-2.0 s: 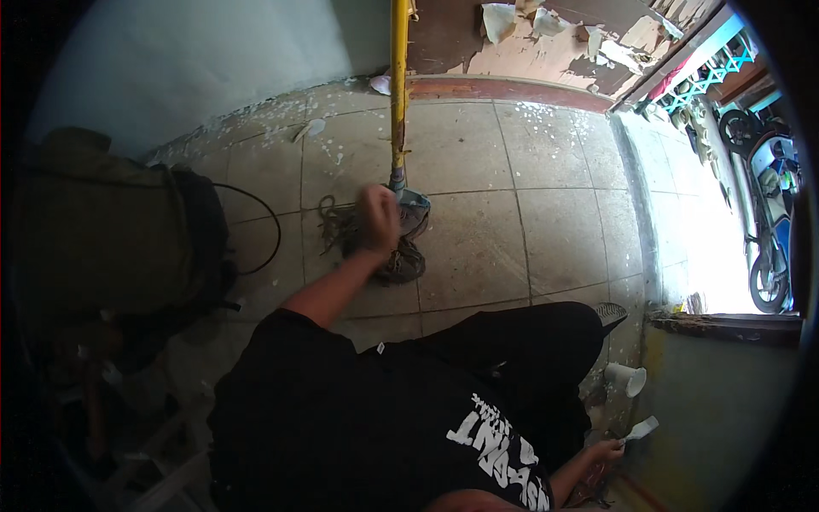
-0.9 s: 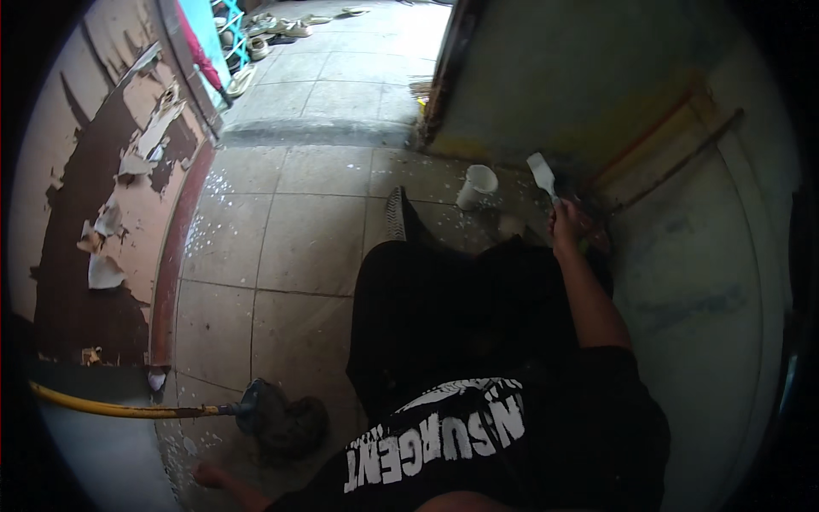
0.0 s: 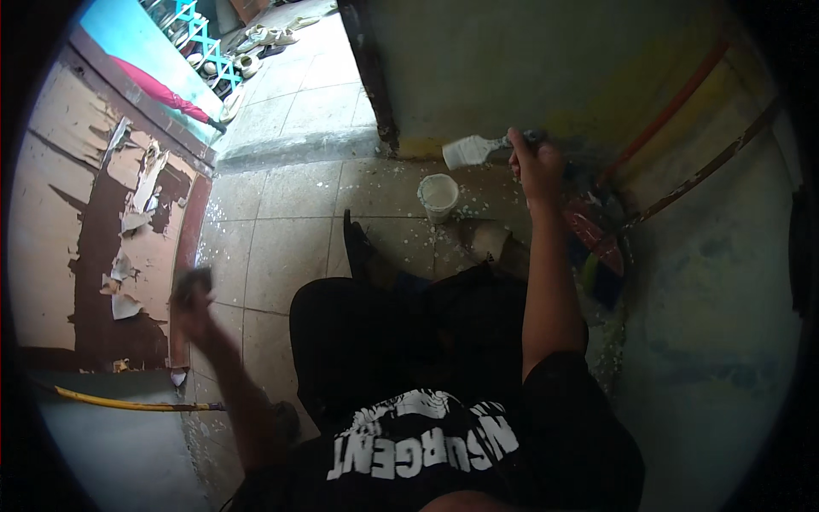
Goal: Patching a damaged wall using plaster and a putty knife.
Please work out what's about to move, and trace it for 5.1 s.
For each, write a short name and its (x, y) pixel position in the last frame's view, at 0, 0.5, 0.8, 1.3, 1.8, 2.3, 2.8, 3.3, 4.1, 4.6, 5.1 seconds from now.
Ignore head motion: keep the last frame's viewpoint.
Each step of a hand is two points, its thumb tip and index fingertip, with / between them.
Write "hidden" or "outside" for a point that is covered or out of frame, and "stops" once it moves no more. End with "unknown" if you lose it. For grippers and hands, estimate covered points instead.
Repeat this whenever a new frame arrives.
putty knife with dark handle: (493, 147) (463, 166) (455, 176) stops
small piece of sandpaper: (195, 284) (380, 177) (382, 173) (405, 180) (422, 187) (430, 196) (429, 196) (530, 155) (555, 141) stops
left hand: (196, 284)/(187, 274) (376, 177)/(372, 175) (378, 172)/(372, 172) (397, 177)/(393, 175) (408, 181)/(407, 179) (413, 189)/(416, 182) (409, 181)/(416, 175) (385, 170)/(395, 169) (376, 175)/(385, 177) (373, 181)/(381, 181) (381, 180)/(389, 180)
right hand: (514, 131)/(513, 147) (475, 152)/(482, 168) (456, 168)/(467, 178) (453, 175)/(462, 171) (434, 174)/(432, 173) (439, 181)/(426, 177) (438, 180)/(426, 176) (545, 146)/(542, 147) (548, 131)/(554, 127) (544, 143)/(568, 141) (540, 134)/(571, 134)

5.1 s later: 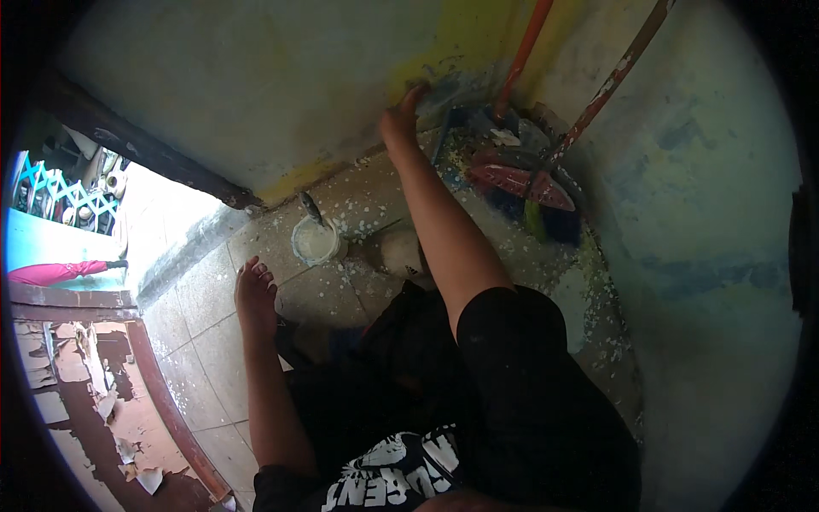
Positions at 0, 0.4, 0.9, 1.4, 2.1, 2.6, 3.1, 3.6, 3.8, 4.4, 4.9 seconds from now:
small piece of sandpaper: (413, 92) (408, 89) (407, 94) (433, 82) (419, 84) (413, 87) (423, 76) (385, 99) (424, 72) (374, 105) (399, 101)
left hand: (248, 264)/(258, 256) (246, 267)/(256, 258) (255, 266)/(260, 258) (246, 276)/(251, 267) (257, 266)/(263, 260) (257, 275)/(261, 270) (262, 275)/(264, 270) (260, 269)/(259, 262) (260, 274)/(260, 266) (268, 271)/(265, 262) (268, 270)/(263, 261)
right hand: (387, 100)/(424, 78) (385, 99)/(422, 78) (390, 118)/(417, 81) (400, 102)/(436, 74) (401, 105)/(431, 72) (389, 97)/(430, 69) (392, 91)/(438, 66) (354, 125)/(393, 87) (385, 87)/(430, 66) (348, 131)/(382, 95) (375, 122)/(410, 86)

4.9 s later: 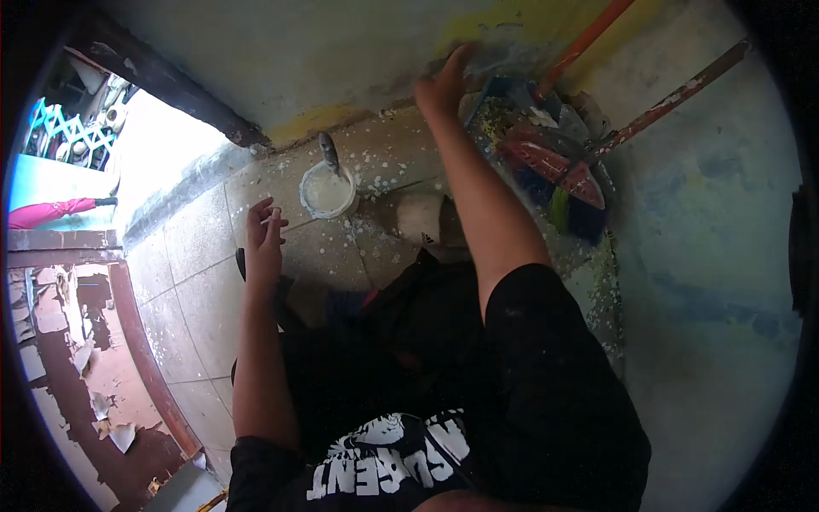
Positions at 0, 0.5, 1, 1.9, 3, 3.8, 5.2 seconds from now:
small piece of sandpaper: (458, 54) (470, 55) (484, 36) (470, 45) (449, 52) (448, 52) (443, 62)
right hand: (426, 69)/(473, 41) (445, 80)/(475, 45) (452, 56)/(488, 28) (440, 65)/(478, 33) (417, 73)/(459, 39) (419, 74)/(462, 43) (414, 73)/(455, 59)

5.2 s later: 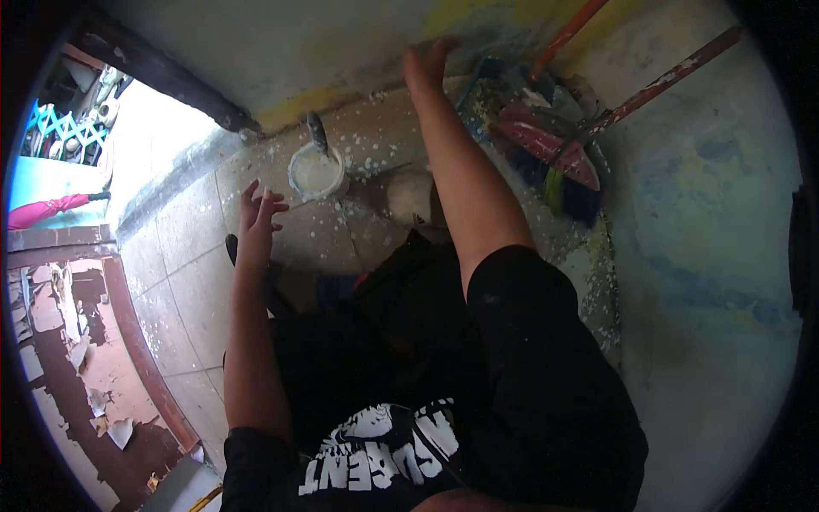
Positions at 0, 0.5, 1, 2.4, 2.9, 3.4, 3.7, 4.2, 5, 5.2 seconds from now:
small piece of sandpaper: (436, 45) (441, 38) (436, 56) (452, 48) (442, 47) (455, 34) (442, 41) (452, 41) (444, 45) (468, 43)
right hand: (407, 55)/(449, 42) (404, 48)/(451, 34) (415, 59)/(445, 45) (453, 44)/(452, 45) (431, 47)/(449, 42) (417, 47)/(459, 32) (412, 55)/(455, 39) (420, 49)/(457, 42) (424, 44)/(463, 35) (426, 49)/(469, 41)

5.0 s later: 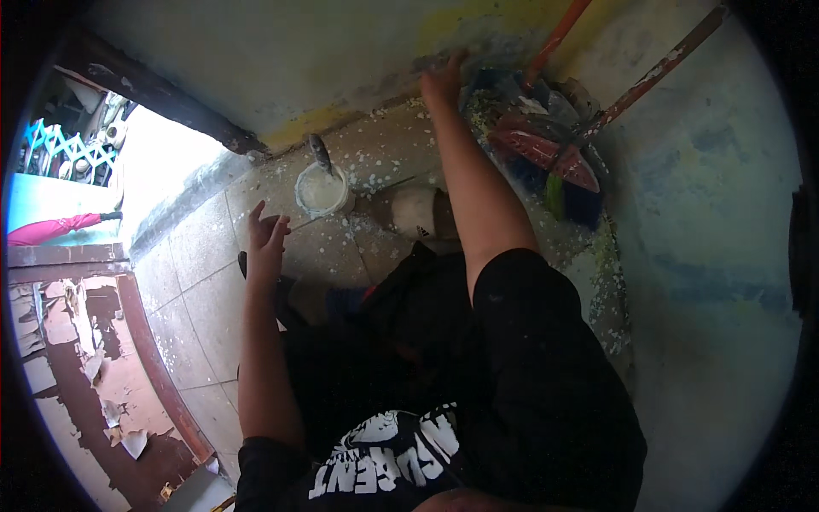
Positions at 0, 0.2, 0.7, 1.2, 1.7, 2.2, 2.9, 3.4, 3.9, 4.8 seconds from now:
small piece of sandpaper: (445, 58) (469, 55) (449, 55) (434, 58) (452, 59) (428, 55) (436, 64) (445, 62) (439, 55) (440, 62)
right hand: (426, 58)/(463, 46) (428, 63)/(470, 52) (421, 65)/(455, 52) (409, 75)/(449, 58) (413, 63)/(449, 44) (404, 66)/(439, 42) (427, 68)/(442, 53) (425, 66)/(442, 61) (436, 51)/(438, 52) (434, 57)/(435, 51)

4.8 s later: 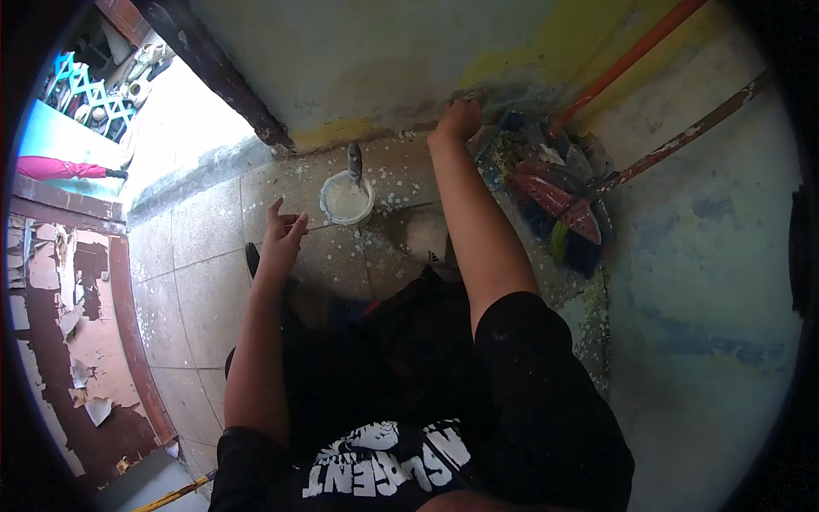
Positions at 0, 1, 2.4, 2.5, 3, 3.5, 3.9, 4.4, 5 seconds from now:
small piece of sandpaper: (470, 97) (473, 89) (472, 84) (463, 98) (474, 74) (461, 93) (467, 100) (472, 67) (503, 65)
right hand: (465, 91)/(467, 85) (458, 84)/(472, 81) (452, 75)/(477, 79) (447, 77)/(472, 82) (449, 67)/(477, 68) (445, 83)/(470, 79) (455, 86)/(469, 83) (469, 55)/(487, 54) (491, 64)/(491, 66)

